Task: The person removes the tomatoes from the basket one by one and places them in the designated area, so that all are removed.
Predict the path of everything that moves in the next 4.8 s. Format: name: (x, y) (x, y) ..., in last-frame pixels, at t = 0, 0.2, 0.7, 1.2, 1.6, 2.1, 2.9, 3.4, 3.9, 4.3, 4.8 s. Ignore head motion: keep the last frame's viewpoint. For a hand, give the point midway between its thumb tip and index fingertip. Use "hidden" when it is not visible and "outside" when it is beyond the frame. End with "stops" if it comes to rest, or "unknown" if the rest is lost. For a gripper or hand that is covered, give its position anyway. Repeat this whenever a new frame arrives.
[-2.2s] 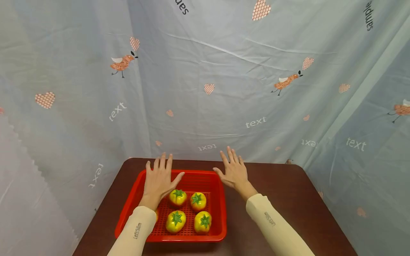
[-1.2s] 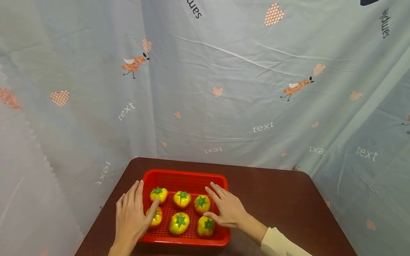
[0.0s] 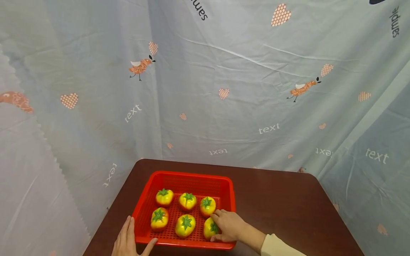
yellow-red tomato: (212, 228) (212, 228) (211, 228) (211, 228) (210, 226) (210, 223) (212, 200) (229, 164) (245, 160) (249, 163) (249, 175)
right hand: (201, 227) (201, 227) (198, 227) (199, 226) (199, 225) (199, 221) (201, 197) (218, 163) (234, 158) (239, 162) (238, 174)

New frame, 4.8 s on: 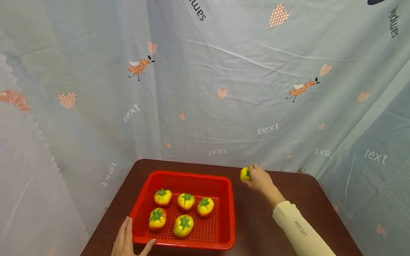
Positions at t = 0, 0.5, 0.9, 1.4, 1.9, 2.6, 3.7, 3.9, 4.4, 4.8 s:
yellow-red tomato: (247, 175) (245, 189) (245, 196) (245, 197) (244, 197) (244, 197) (245, 199) (245, 199) (243, 202) (243, 202)
right hand: (237, 174) (234, 187) (235, 195) (236, 196) (235, 196) (234, 195) (236, 198) (235, 196) (233, 185) (225, 170)

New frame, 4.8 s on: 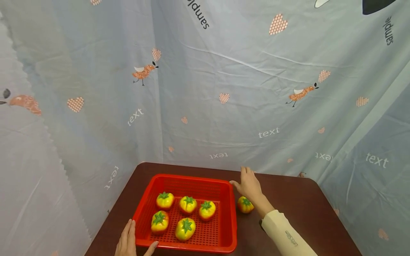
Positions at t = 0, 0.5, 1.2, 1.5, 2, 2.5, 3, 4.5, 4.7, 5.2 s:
yellow-red tomato: (207, 210) (207, 210) (207, 210) (207, 210) (207, 210) (207, 211) (207, 211) (207, 198) (207, 194) (211, 184)
right hand: (227, 173) (207, 168) (194, 186) (194, 193) (195, 201) (194, 209) (193, 210) (193, 197) (194, 192) (198, 181)

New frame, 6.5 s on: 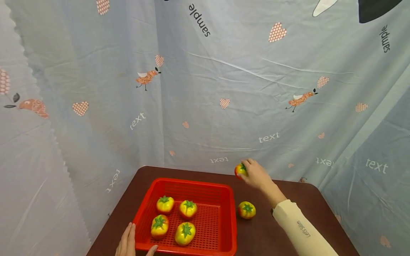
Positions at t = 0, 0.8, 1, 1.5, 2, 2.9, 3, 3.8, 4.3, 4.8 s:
yellow-red tomato: (242, 171) (264, 185) (268, 190) (270, 206) (268, 209) stops
right hand: (230, 168) (254, 182) (256, 187) (259, 202) (257, 206) (256, 206) (256, 206) (257, 206) (255, 205) (255, 201)

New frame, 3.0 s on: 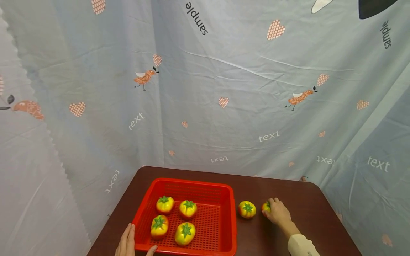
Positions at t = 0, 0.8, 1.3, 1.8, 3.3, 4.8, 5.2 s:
right hand: (256, 205) (257, 205) (256, 204) (255, 201) (219, 175) (171, 217) (168, 229)

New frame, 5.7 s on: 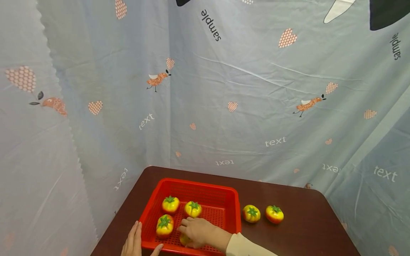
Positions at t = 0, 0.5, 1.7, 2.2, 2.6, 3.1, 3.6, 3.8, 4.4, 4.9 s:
yellow-red tomato: (188, 237) (188, 236) (188, 233) (190, 225) (192, 219) (200, 208) (214, 196) (221, 190) (236, 184) (258, 182)
right hand: (173, 237) (179, 235) (177, 231) (178, 225) (180, 219) (189, 208) (202, 194) (209, 189) (224, 183) (246, 181)

